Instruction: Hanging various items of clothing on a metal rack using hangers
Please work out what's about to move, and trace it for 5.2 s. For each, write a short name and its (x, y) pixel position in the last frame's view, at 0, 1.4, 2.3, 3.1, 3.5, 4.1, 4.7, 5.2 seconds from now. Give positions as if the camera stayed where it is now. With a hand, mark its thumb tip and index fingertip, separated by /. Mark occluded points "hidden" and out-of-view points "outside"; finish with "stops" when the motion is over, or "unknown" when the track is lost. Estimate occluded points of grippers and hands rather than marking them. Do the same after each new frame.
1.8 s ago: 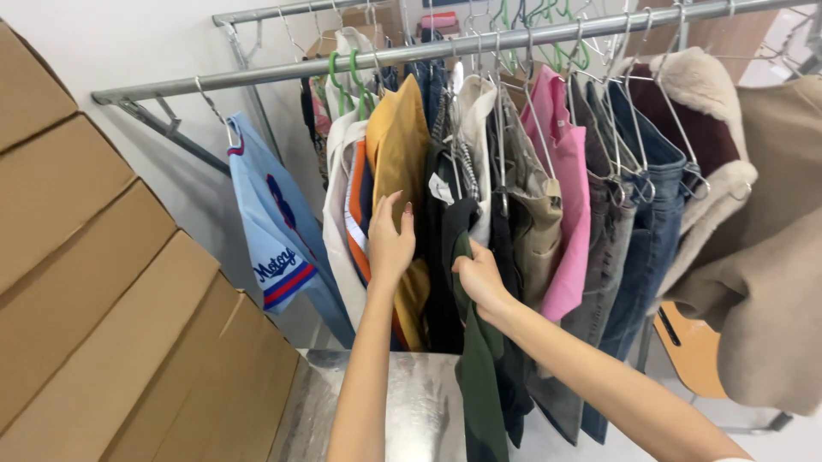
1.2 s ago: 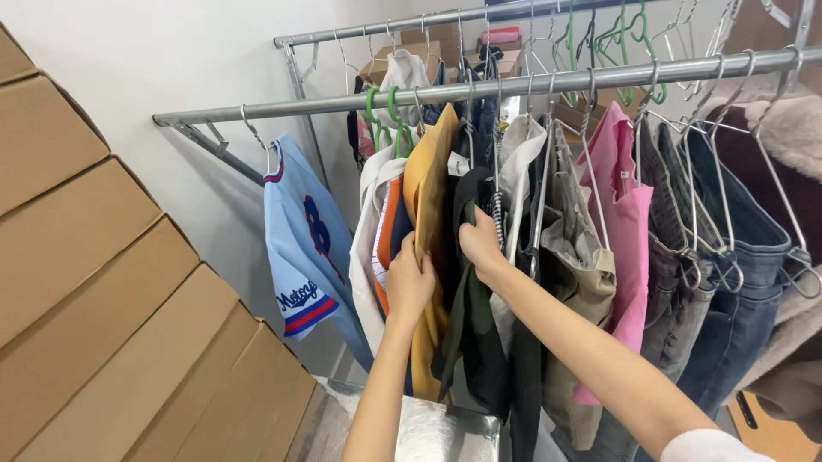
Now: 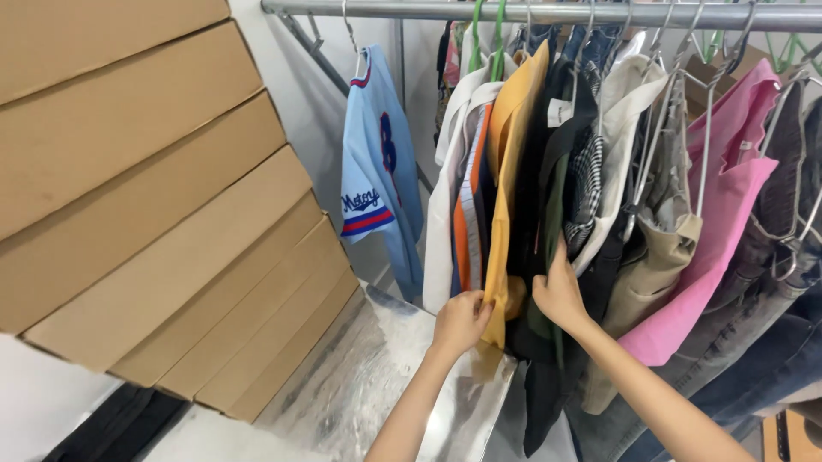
black Supreme T-shirt: (122, 426) (122, 426) (155, 410) outside outside outside outside outside
left hand: (490, 309)/(487, 302) outside outside outside outside outside/(402, 422) (652, 451)/(622, 432) (551, 414)/(538, 399)
right hand: (541, 272)/(556, 217) (207, 416)/(229, 410) (194, 365)/(225, 364) outside/(150, 458) outside outside outside outside

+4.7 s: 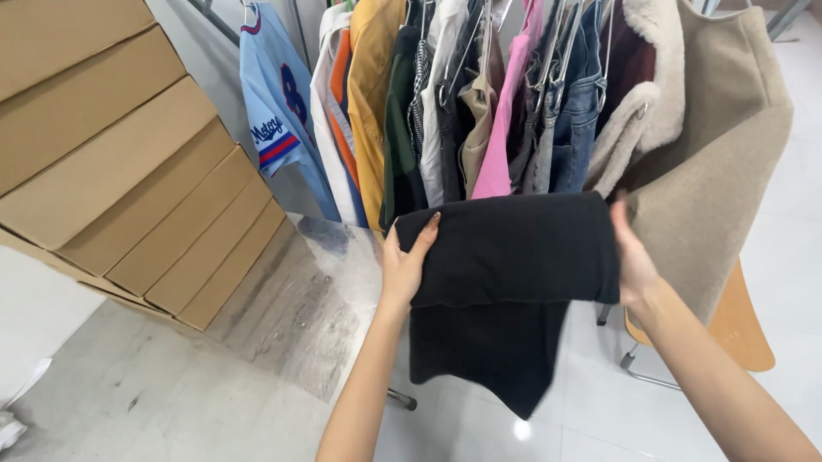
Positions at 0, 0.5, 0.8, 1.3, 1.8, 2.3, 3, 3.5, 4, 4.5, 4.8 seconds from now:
black Supreme T-shirt: (507, 276) (464, 292) (460, 290) (471, 280) (451, 281) (473, 321) (522, 336) (548, 305) (555, 224) (553, 189) (568, 235)
left hand: (443, 221)/(432, 221) (404, 239)/(409, 248) (417, 309)/(363, 212) (398, 270)/(414, 251) (416, 232)/(428, 231) (442, 231)/(450, 230) (491, 294)/(484, 295) (447, 228)/(438, 220) (456, 135)/(472, 119) (469, 152)/(479, 156) (469, 228)/(472, 221)
right hand: (621, 205)/(559, 214) (515, 264)/(506, 239) (508, 229)/(511, 229) (504, 244)/(494, 254) (493, 276)/(502, 242) (500, 259)/(492, 243) (543, 272)/(537, 264) (614, 227)/(602, 211) (654, 133)/(637, 125) (639, 126)/(658, 131) (660, 181)/(636, 191)

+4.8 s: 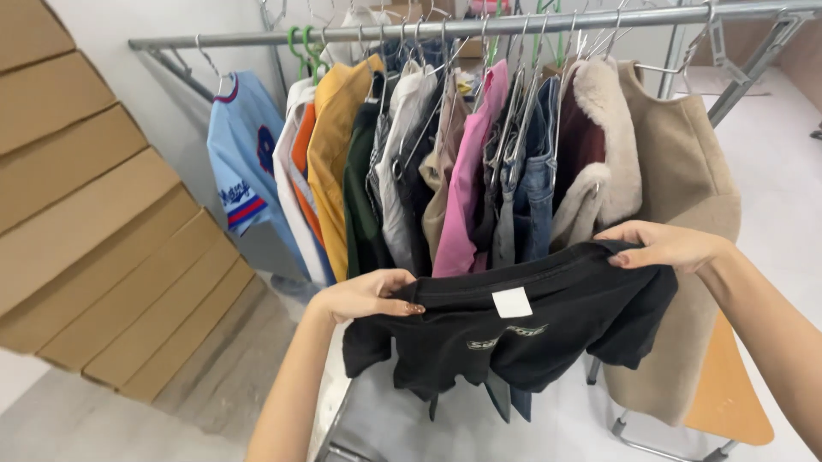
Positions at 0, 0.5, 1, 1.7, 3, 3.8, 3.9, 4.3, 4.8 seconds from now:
black Supreme T-shirt: (507, 327) outside outside outside outside outside outside outside outside
left hand: (414, 310)/(420, 301) outside outside outside outside outside outside outside outside
right hand: (608, 264)/(588, 270) (570, 328)/(542, 320) (355, 450)/(338, 455) outside outside outside outside outside outside

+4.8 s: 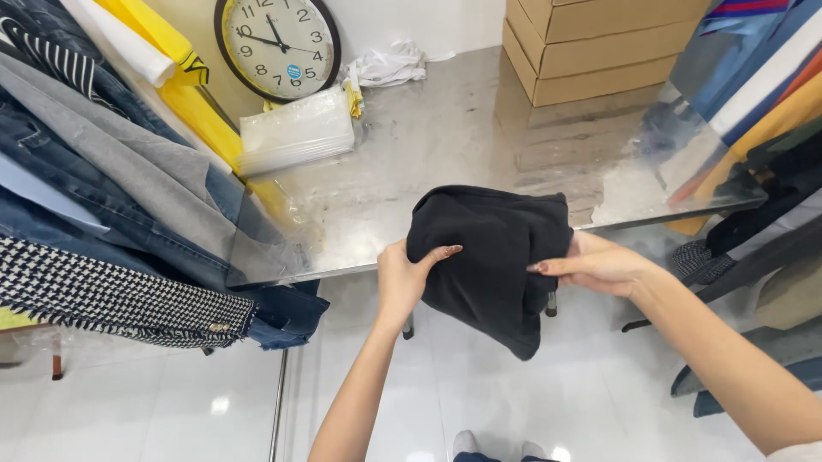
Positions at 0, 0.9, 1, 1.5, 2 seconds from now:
black Supreme T-shirt: (492, 261) (507, 288) (503, 293) (482, 269) (471, 273)
left hand: (462, 246)/(442, 249) (474, 231)/(446, 255) (481, 232)/(460, 245) (432, 202)/(427, 209) (399, 176)/(393, 211)
right hand: (540, 271)/(525, 240) (580, 209)/(582, 202) (583, 206)/(577, 211) (573, 205)/(575, 223) (559, 271)/(525, 228)

